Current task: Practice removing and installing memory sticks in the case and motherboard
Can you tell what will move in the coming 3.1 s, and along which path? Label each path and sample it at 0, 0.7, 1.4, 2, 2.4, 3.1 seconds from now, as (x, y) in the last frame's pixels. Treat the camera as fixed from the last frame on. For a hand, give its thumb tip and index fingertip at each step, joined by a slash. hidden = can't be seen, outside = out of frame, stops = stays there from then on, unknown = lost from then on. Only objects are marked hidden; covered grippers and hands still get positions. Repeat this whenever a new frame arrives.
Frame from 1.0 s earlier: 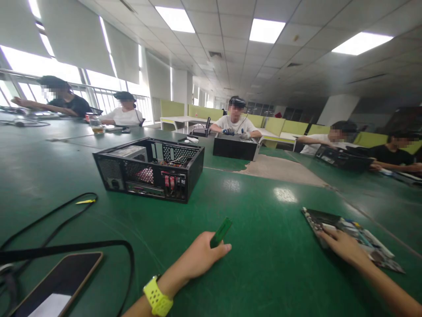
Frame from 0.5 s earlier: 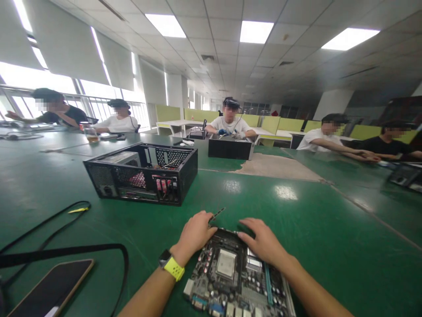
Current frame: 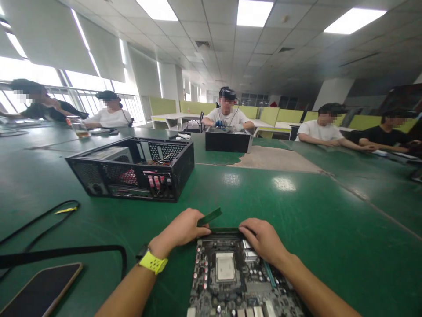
green memory stick: (209, 217) (210, 218) (204, 208) (202, 208) (217, 217) (282, 214)
loose motherboard: (243, 277) (242, 278) (282, 241) (304, 221) (350, 204) (349, 204)
left hand: (210, 232)/(204, 235) (205, 232)/(203, 235) (209, 215)/(198, 222) (207, 214)/(199, 219) (221, 226)/(212, 236) (185, 169)/(175, 167)

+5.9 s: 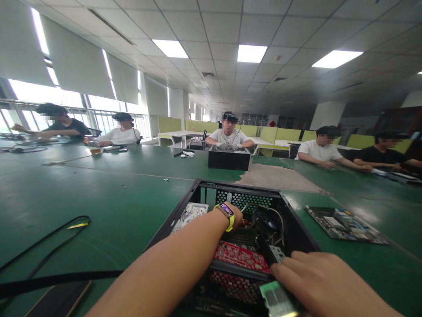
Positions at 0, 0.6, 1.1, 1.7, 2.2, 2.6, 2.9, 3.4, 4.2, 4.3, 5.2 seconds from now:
green memory stick: (279, 302) (220, 252) (226, 247) (230, 242) (231, 240) (234, 236) (240, 246) (241, 248) (241, 246) (241, 247) (234, 233)
loose motherboard: (345, 225) (345, 225) (345, 225) (345, 225) (328, 235) (277, 286) (265, 289) stops
open black computer case: (234, 247) (202, 223) (141, 180) stops
right hand: (285, 284)/(280, 285) (225, 238)/(224, 241) (166, 199)/(165, 201) (284, 220)/(288, 213) (312, 238)/(317, 235) (265, 270)/(260, 251) (258, 253)/(256, 253) (259, 250)/(256, 254) (257, 252)/(257, 248) (255, 257)/(257, 254) (259, 254)/(260, 254)

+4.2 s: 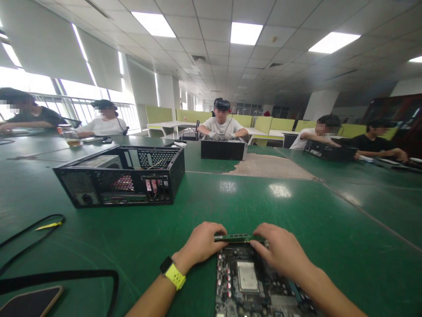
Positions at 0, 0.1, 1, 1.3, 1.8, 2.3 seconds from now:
green memory stick: (235, 238) (235, 239) (228, 224) (218, 214) (220, 216) (239, 265)
loose motherboard: (262, 281) (262, 281) (262, 280) (264, 277) (350, 224) (352, 220)
left hand: (226, 243)/(226, 240) (224, 243)/(226, 240) (227, 230)/(221, 231) (221, 218)/(215, 223) (222, 220)/(215, 225) (253, 286)/(240, 272)
right hand: (252, 243)/(252, 239) (250, 248)/(252, 245) (254, 245)/(255, 244) outside/(206, 300) (318, 224)/(312, 217) (246, 275)/(237, 276)

